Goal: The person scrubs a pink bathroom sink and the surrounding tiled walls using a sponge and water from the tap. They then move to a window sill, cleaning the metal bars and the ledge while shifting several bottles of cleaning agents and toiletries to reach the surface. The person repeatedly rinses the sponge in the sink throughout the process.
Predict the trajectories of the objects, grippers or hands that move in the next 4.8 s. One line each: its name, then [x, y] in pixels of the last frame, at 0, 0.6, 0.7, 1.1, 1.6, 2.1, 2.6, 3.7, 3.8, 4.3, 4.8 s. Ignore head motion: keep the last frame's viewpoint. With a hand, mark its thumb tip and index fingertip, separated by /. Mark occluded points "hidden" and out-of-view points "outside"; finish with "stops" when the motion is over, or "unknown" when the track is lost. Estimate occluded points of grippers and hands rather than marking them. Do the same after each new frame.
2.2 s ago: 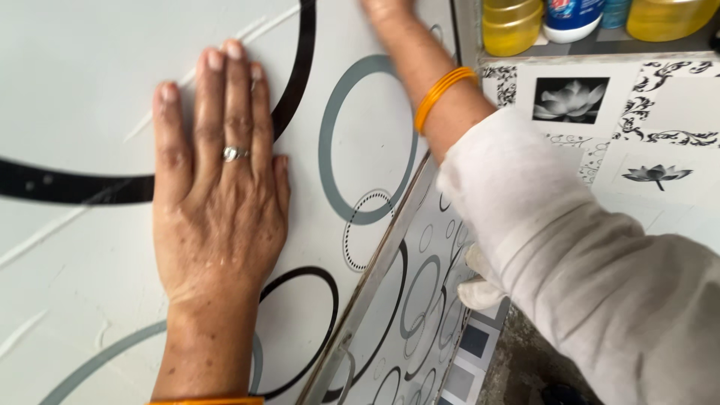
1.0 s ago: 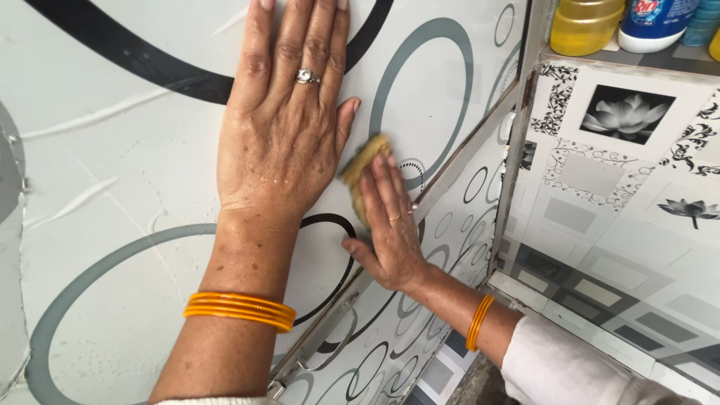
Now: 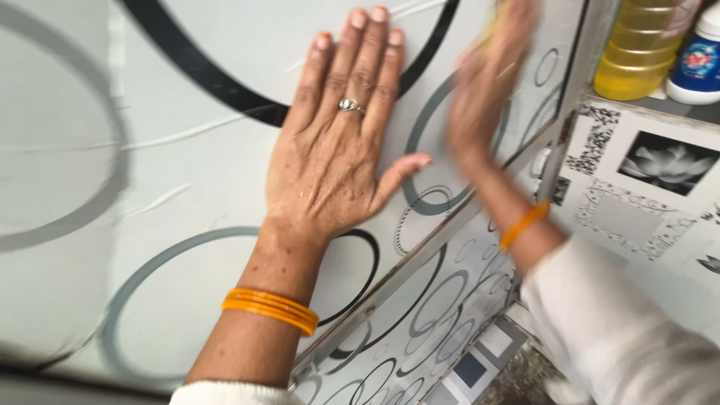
yellow-green scrub sponge: [493, 32] [346, 280] [393, 226] [259, 323] [399, 238] [487, 88] [480, 81] [502, 17] [439, 13] outside outside
left hand: [439, 157]/[394, 34] [351, 205]/[322, 85] [349, 202]/[318, 84] [347, 197]/[319, 89] [350, 195]/[315, 90] [349, 197]/[315, 87] [357, 195]/[319, 82] [350, 181]/[295, 48] [352, 181]/[290, 44] [294, 24]/outside outside
right hand: [472, 60]/[508, 23] [366, 293]/[344, 288] [396, 255]/[380, 251] [270, 371]/[225, 383] [397, 273]/[382, 267] [462, 128]/[476, 76] [453, 106]/[470, 61] [473, 51]/outside [433, 85]/[437, 26] [433, 20]/outside outside

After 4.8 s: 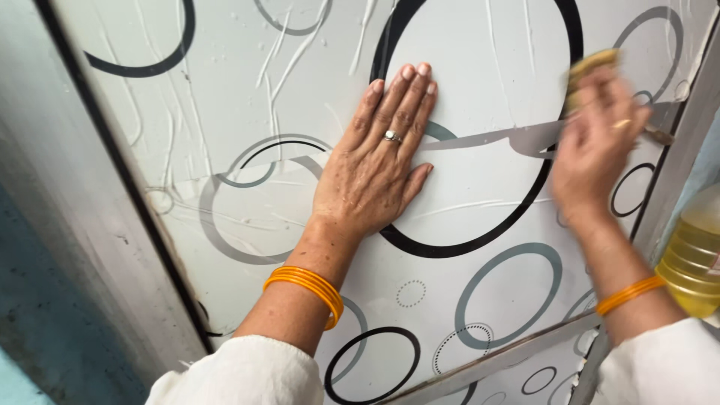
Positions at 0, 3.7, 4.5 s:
left hand: [436, 163]/[435, 85] outside outside
right hand: [582, 121]/[589, 88] [68, 94]/[14, 48] [118, 299]/[102, 297]

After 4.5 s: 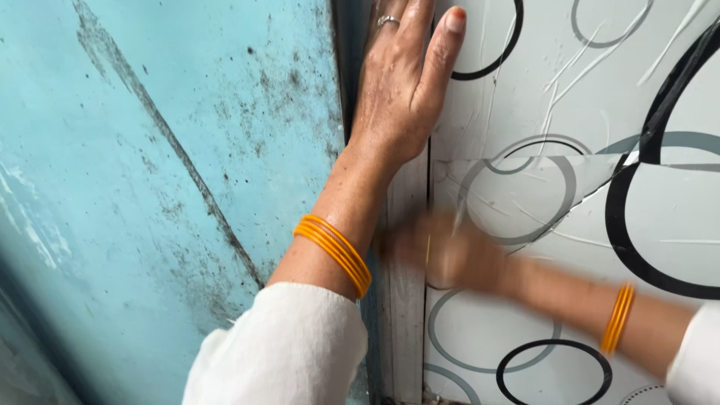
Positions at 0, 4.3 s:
left hand: [453, 24]/outside [564, 202]/[539, 159]
right hand: [401, 242]/[394, 237] [659, 253]/[676, 207]

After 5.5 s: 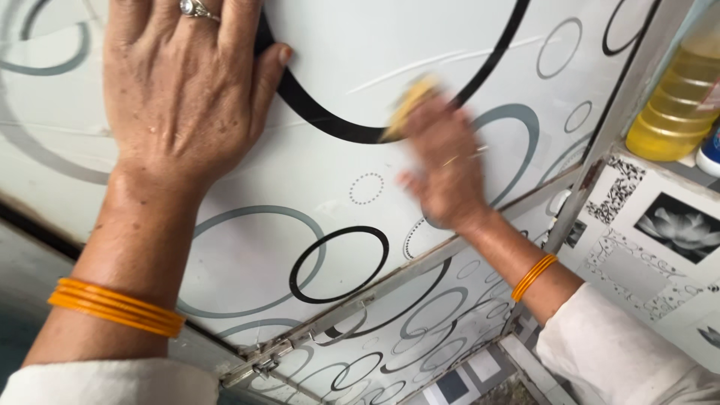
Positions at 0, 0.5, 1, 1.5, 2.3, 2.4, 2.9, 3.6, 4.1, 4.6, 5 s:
yellow-green scrub sponge: [411, 107] [429, 160] [506, 248] outside hidden hidden hidden hidden hidden hidden hidden
right hand: [409, 169]/[426, 111] [436, 182]/[425, 170] [518, 282]/[517, 250] outside unknown

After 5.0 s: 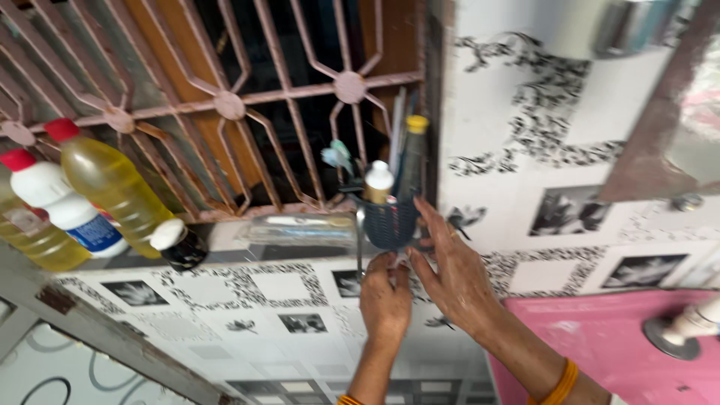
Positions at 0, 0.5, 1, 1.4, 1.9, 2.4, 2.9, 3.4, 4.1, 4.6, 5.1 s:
dark toothbrush holder with toothbrushes and tubes: [390, 220] [385, 219] [423, 293] [600, 366] outside hidden hidden hidden outside stops
clear plastic toothbrush case: [302, 232] [302, 232] [302, 232] [302, 232] [302, 232] [302, 232] [286, 224] [307, 228] [457, 292] [602, 398] outside
left hand: [402, 266]/[393, 255] [396, 256]/[353, 229] [450, 324]/[412, 308] outside/[562, 368] outside [445, 305]/[450, 303] [243, 234]/[232, 219] [253, 234]/[250, 210] [396, 277]/[397, 250] [582, 355]/[586, 331] [421, 290]/[417, 268]
right hand: [413, 254]/[421, 202] [388, 220]/[402, 199] [462, 316]/[471, 292] outside/[665, 384] outside unknown

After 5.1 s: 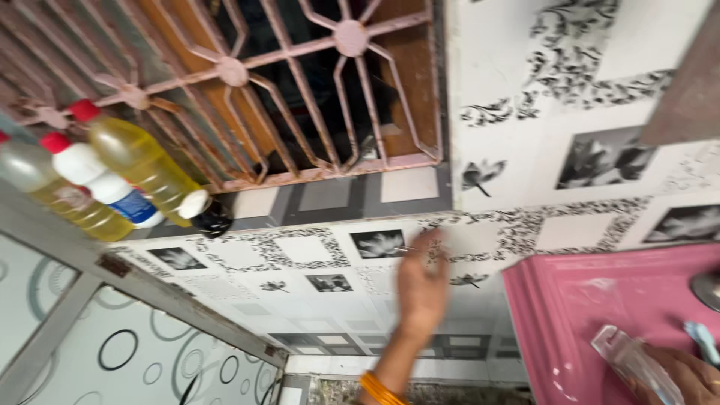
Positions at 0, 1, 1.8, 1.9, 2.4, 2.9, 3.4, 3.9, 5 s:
yellow-green scrub sponge: outside outside outside outside outside outside [643, 321] [338, 197] [386, 188]
clear plastic toothbrush case: [636, 366] [647, 377] stops
small dark jar with white lid: [206, 214] [231, 209] [623, 286] [636, 286] stops
left hand: [441, 253]/[437, 231] [257, 211]/[220, 206] [642, 313]/[616, 266] [658, 312]/[633, 265] [649, 314]/[622, 262] [579, 300]/[568, 263] [379, 206]/[376, 195] [289, 186]/[294, 186] [324, 197]/[331, 178]
right hand: [623, 373]/[643, 344] [443, 323]/[442, 300] [699, 392]/[696, 359] outside outside outside [656, 330]/[654, 308] [327, 213]/[331, 194] [370, 191]/[360, 164]

